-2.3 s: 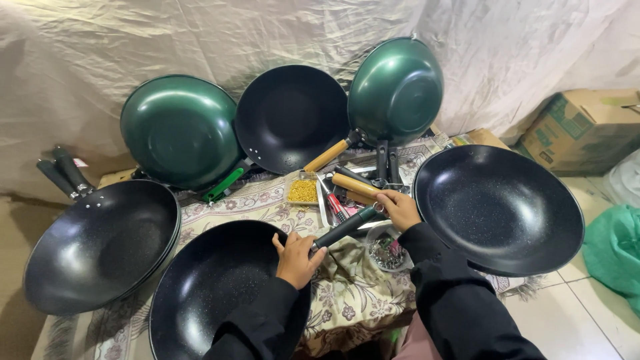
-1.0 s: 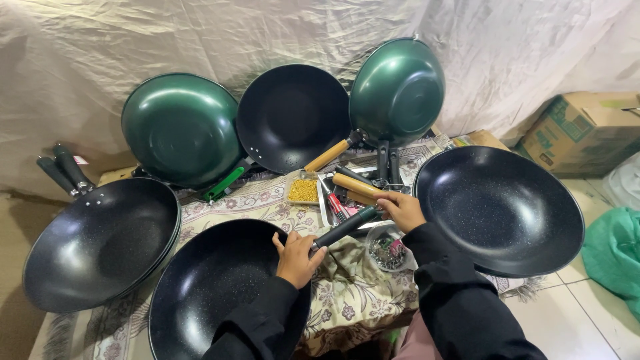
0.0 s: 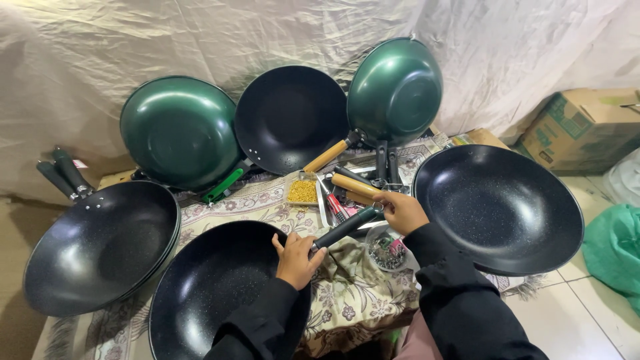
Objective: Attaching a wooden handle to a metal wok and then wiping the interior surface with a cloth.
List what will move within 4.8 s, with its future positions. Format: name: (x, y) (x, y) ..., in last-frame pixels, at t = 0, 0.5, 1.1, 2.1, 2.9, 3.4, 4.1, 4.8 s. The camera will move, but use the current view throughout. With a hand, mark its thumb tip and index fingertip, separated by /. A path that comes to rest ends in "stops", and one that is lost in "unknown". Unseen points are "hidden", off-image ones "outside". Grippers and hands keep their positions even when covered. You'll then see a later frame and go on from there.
right hand: (388, 208)/(374, 198) (381, 215)/(375, 202) (382, 212)/(376, 207) (379, 212)/(370, 196) (371, 205)/(373, 204) (383, 202)/(376, 202) (379, 210)/(377, 207) (372, 203)/(372, 200)

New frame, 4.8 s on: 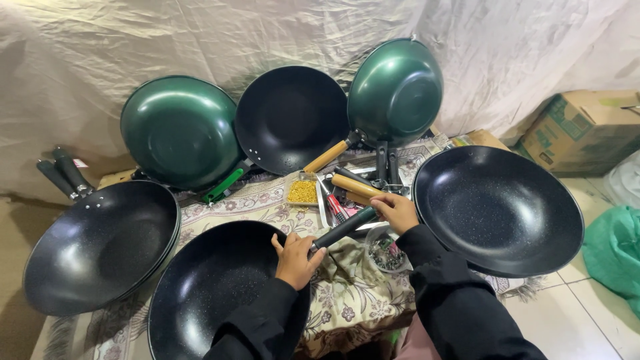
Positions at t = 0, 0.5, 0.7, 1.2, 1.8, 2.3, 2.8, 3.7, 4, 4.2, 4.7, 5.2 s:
right hand: (372, 203)/(372, 200) (373, 203)/(372, 200) (378, 201)/(371, 198) (382, 213)/(375, 202) (382, 208)/(374, 205) (383, 208)/(373, 201) (375, 208)/(376, 206) (376, 206)/(380, 210) (381, 209)/(372, 209) (379, 212)/(373, 201) (378, 212)/(371, 195) (373, 207)/(371, 195)

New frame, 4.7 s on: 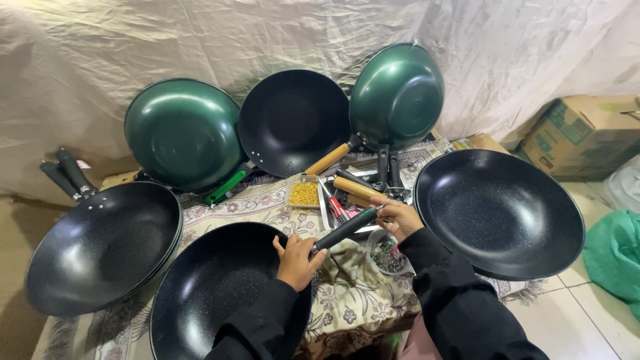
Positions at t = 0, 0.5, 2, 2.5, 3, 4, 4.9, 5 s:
right hand: (380, 214)/(373, 197) (375, 208)/(373, 197) (374, 205)/(376, 202) (373, 205)/(373, 208) (374, 207)/(376, 208) (374, 206)/(377, 212) (373, 206)/(373, 201) (373, 207)/(373, 203)

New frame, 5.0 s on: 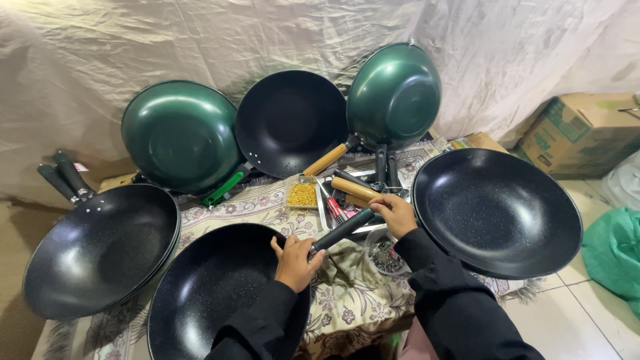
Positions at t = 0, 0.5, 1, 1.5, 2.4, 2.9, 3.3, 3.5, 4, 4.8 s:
left hand: (323, 251)/(315, 246) (324, 252)/(316, 247) (323, 251)/(316, 248) (324, 251)/(316, 247) (325, 251)/(317, 246) (324, 252)/(316, 246) (324, 251)/(317, 245) (325, 252)/(317, 245) (327, 249)/(317, 243) (301, 203)/(297, 204)
right hand: (371, 207)/(371, 203) (371, 207)/(371, 204) (372, 206)/(372, 205) (372, 206)/(373, 207) (372, 205)/(376, 212) (372, 206)/(377, 213) (370, 205)/(376, 213) (369, 205)/(376, 211) (372, 201)/(375, 199) (314, 194)/(316, 195)

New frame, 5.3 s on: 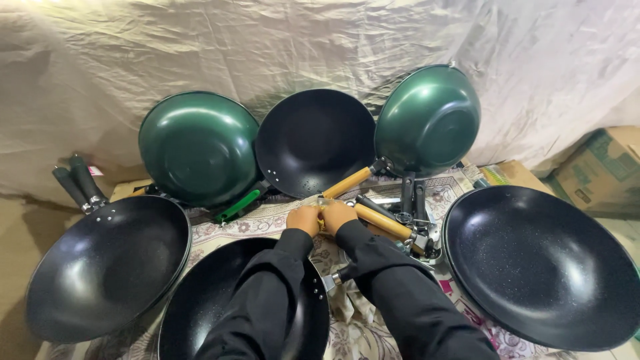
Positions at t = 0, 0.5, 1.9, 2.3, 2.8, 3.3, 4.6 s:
left hand: (316, 220)/(319, 217) (338, 221)/(338, 212) (372, 271)/(376, 272) (392, 277)/(391, 276) (396, 270)/(396, 271) (387, 264)/(385, 263) (390, 246)/(382, 234)
right hand: (324, 215)/(327, 216) (332, 209)/(335, 206) (412, 259)/(411, 263) (406, 267)/(407, 258) (396, 275)/(395, 268) (401, 259)/(401, 254) (399, 248)/(398, 244)

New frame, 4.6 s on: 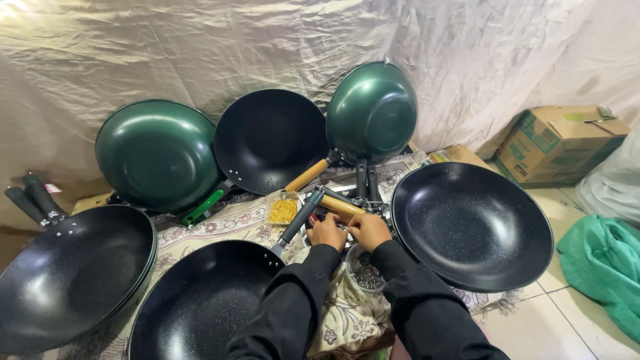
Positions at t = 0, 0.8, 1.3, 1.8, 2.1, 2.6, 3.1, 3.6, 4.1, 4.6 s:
small green and white tag: hidden (342, 223) (332, 239) (331, 255) (330, 256) (328, 254) (326, 254) (324, 255) stops
left hand: (345, 230)/(337, 221) (337, 231)/(338, 221) (324, 252)/(322, 241) (324, 266)/(322, 255) (326, 257)/(324, 250) (324, 256)/(322, 249) (326, 256)/(322, 249) (324, 257)/(320, 249) (321, 251)/(323, 250) (320, 254)/(317, 245)
right hand: (351, 230)/(351, 228) (352, 226)/(353, 223) (347, 231)/(348, 227) (339, 246)/(340, 241) (334, 251)/(335, 247) (330, 247)/(333, 243) (330, 248)/(332, 246) (330, 249)/(332, 247) (331, 251)/(329, 252) (328, 252)/(328, 255)

